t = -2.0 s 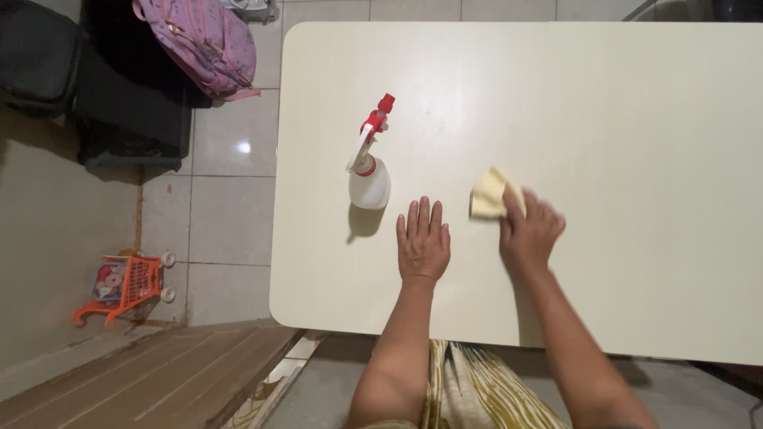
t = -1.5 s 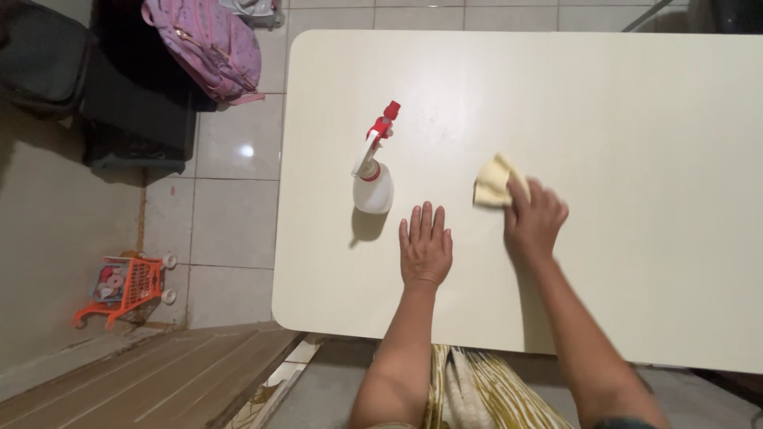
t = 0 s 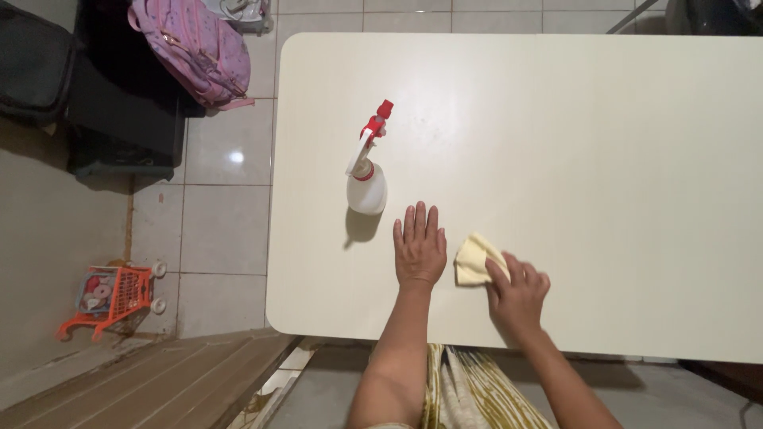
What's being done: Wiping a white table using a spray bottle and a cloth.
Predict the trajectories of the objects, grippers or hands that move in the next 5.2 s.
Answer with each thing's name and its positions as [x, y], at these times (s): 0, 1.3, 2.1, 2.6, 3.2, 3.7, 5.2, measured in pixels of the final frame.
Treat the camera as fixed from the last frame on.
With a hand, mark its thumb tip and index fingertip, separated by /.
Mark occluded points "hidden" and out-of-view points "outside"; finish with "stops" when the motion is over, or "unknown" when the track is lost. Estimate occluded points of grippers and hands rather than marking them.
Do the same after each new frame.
yellow cloth: [478, 261] [483, 190] [479, 273] [489, 131] [478, 268] [486, 129] [478, 282]
right hand: [490, 284]/[490, 261] [494, 214]/[496, 188] [492, 298]/[491, 274] [495, 156]/[499, 132] [491, 293]/[491, 270] [493, 157]/[498, 133] [490, 304]/[490, 281]

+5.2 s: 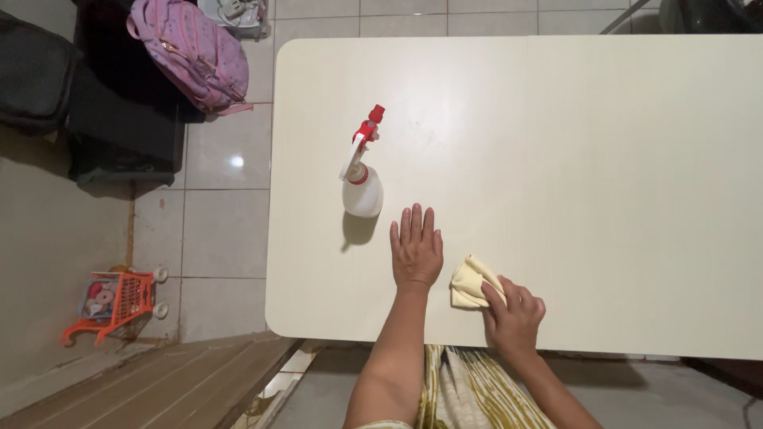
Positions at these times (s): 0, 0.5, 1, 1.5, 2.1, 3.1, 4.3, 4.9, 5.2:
yellow cloth: [473, 284] [478, 139] [468, 275] [458, 163] [453, 284] [456, 269] [480, 134] [487, 67] [402, 201]
white spray bottle with red nozzle: [361, 176] [361, 176] [361, 176] [361, 176] [361, 176] [361, 176] [385, 221] [386, 259] [365, 236]
left hand: [437, 233]/[427, 208] [436, 235]/[425, 211] [436, 236]/[426, 211] [419, 275]/[411, 252] [422, 274]/[414, 249] [420, 275]/[412, 252] [404, 198]/[389, 154] [411, 236]/[400, 225] [381, 207]/[363, 191]
right hand: [486, 305]/[486, 282] [486, 163]/[488, 138] [482, 300]/[481, 278] [465, 189]/[465, 165] [468, 304]/[464, 281] [470, 289]/[464, 268] [492, 159]/[496, 133] [491, 93]/[497, 69] [422, 212]/[409, 190]

